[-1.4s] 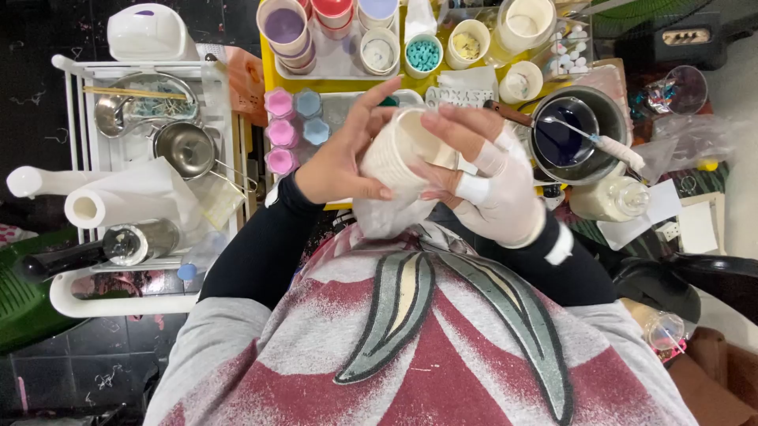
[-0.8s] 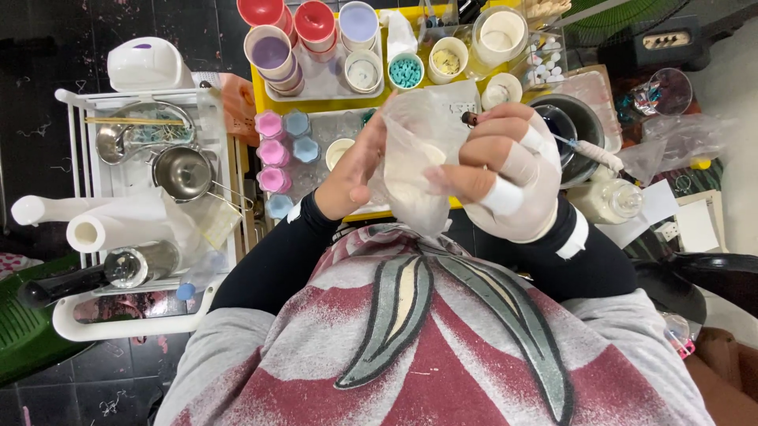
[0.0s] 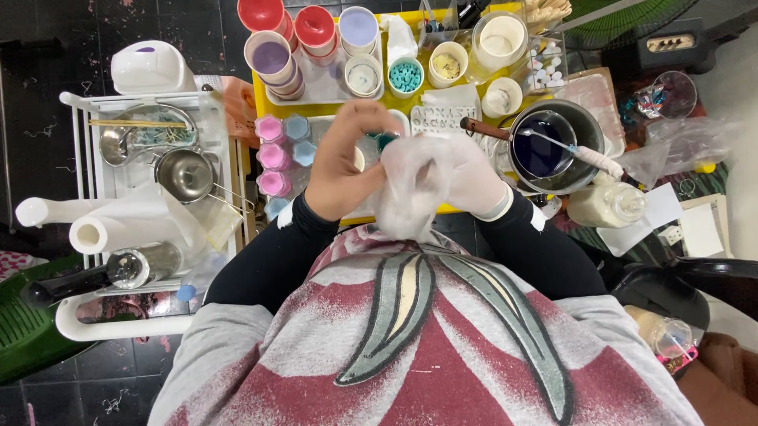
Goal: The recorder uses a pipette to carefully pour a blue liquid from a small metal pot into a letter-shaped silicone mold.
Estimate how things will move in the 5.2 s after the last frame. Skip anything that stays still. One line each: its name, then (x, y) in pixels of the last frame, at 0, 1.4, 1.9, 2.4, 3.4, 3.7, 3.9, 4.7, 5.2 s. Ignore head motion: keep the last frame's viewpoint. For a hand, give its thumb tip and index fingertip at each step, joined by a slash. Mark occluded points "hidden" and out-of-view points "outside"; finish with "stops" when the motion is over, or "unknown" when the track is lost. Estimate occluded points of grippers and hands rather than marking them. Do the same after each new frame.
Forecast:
stack of white paper cups in a plastic sleeve: (409, 189) (438, 155) (402, 188) (394, 189) (388, 193) (355, 202) (342, 206) (347, 213) (334, 208)
left hand: (392, 164)/(391, 134) (389, 220)/(402, 188) (353, 233)/(360, 198) (378, 210)/(399, 146) (423, 207)/(432, 174) (409, 232)/(431, 182) (385, 257)/(404, 153) (398, 228)/(399, 197) (382, 219)/(361, 174)
right hand: (407, 181)/(396, 169) (462, 160)/(472, 110) (454, 175)/(446, 138) (437, 147)/(443, 124) (414, 166)/(408, 138) (491, 62)/(501, 14) (503, 46)/outside (405, 186)/(399, 153) (385, 243)/(379, 208)

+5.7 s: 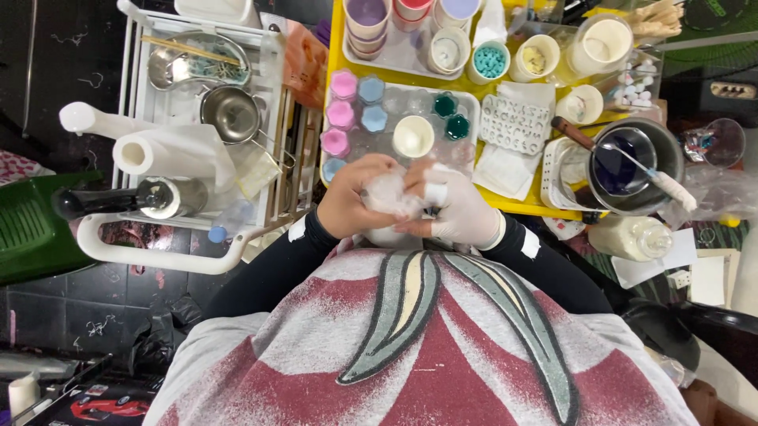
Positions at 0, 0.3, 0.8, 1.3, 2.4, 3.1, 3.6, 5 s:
stack of white paper cups in a plastic sleeve: (388, 204) (357, 200) (228, 96) (227, 100) (230, 145) stops
metal stirring spoon with white wrapped handle: (653, 175) (653, 175) (653, 175) (653, 175) (633, 144) (622, 180) (633, 213) (600, 217)
left hand: (399, 220)/(395, 191) (382, 235)/(368, 191) (263, 116)/(249, 116) (244, 123)/(233, 114) (475, 147)/(478, 133) (515, 155)/(522, 139) (508, 157)/(516, 148) (501, 169)/(509, 160)
right hand: (402, 233)/(408, 196) (388, 223)/(385, 204) (410, 157)/(410, 142) (421, 155)/(420, 151) (648, 172)/(675, 148) (610, 198)/(620, 180) (618, 223)/(626, 220) (581, 229)/(587, 222)

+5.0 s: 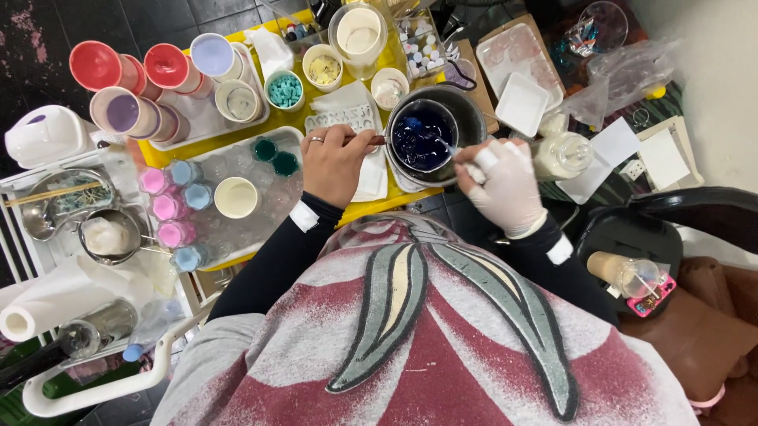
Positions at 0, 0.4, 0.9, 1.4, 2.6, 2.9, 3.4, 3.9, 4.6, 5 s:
metal stirring spoon with white wrapped handle: (457, 155) (448, 150) (456, 163) (453, 173) (459, 167) (453, 154) (459, 164) (486, 144) (488, 158) (490, 155)
right hand: (457, 172)/(459, 163) (446, 170)/(448, 159) (457, 176)/(462, 169) (454, 180)/(456, 175) (460, 175)/(462, 171) (450, 171)/(453, 164) (461, 174)/(462, 170) (510, 148)/(507, 144) (510, 165)/(506, 158) (516, 158)/(513, 154)

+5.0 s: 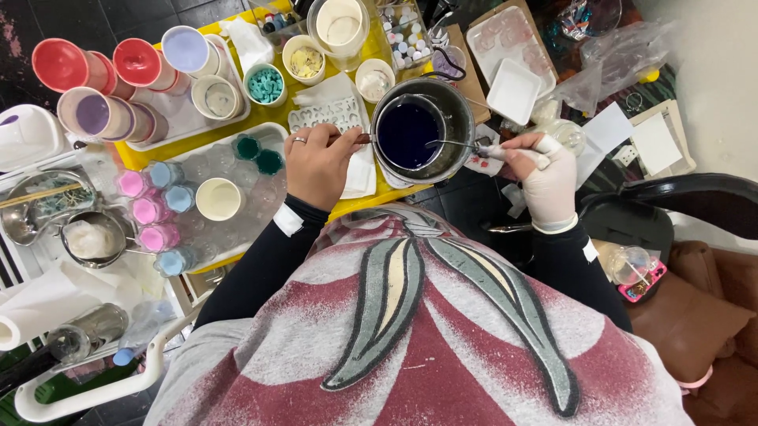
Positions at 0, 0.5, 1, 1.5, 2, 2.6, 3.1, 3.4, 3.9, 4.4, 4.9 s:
metal stirring spoon with white wrapped handle: (482, 149) (494, 141) (544, 107) (506, 96) (497, 122) (490, 144) (493, 145) (490, 153) (501, 131) (465, 158) (463, 173)
right hand: (508, 152)/(506, 147) (527, 128)/(523, 124) (565, 109)/(566, 105) (512, 93)/(513, 100) (498, 114)/(512, 120) (496, 122)/(502, 133) (498, 128)/(509, 135) (495, 136)/(501, 148) (537, 97)/(533, 105) (475, 170)/(476, 162) (476, 190)/(474, 183)

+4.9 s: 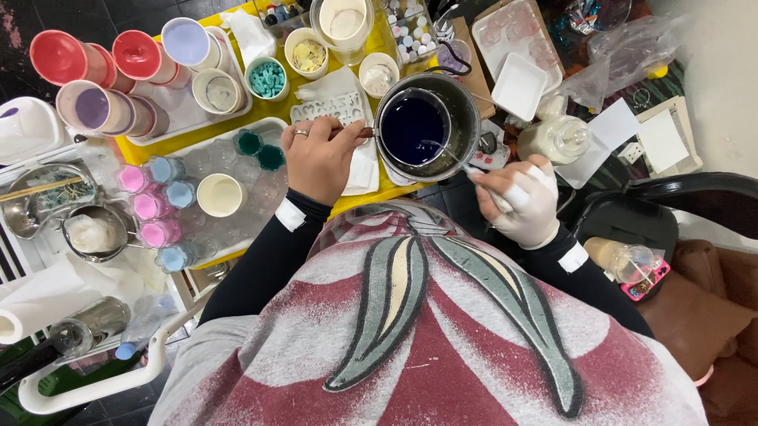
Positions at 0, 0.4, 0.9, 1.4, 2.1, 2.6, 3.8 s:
metal stirring spoon with white wrapped handle: (468, 169) (467, 167) (447, 157) (457, 148) (466, 170) (441, 161) (481, 153)
right hand: (481, 187)/(479, 179) (482, 179)/(479, 174) (448, 163)/(449, 156) (462, 157)/(461, 152) (475, 191)/(475, 186) (457, 185)/(444, 175) (503, 150)/(506, 148)

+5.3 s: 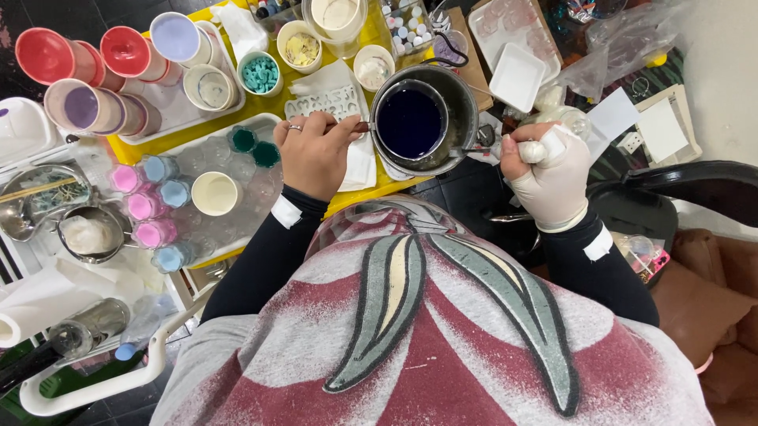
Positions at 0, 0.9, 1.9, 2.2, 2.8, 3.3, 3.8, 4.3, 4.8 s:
metal stirring spoon with white wrapped handle: (495, 150) (483, 133) (480, 122) (485, 109) (492, 141) (457, 148) (467, 152) (455, 155) (449, 125)
right hand: (502, 141)/(511, 148) (474, 127)/(486, 124) (471, 117)/(485, 119) (487, 96)/(502, 104) (505, 119)/(510, 126) (466, 163)/(473, 158) (473, 169)/(476, 168) (466, 163)/(471, 167) (450, 134)/(452, 129)

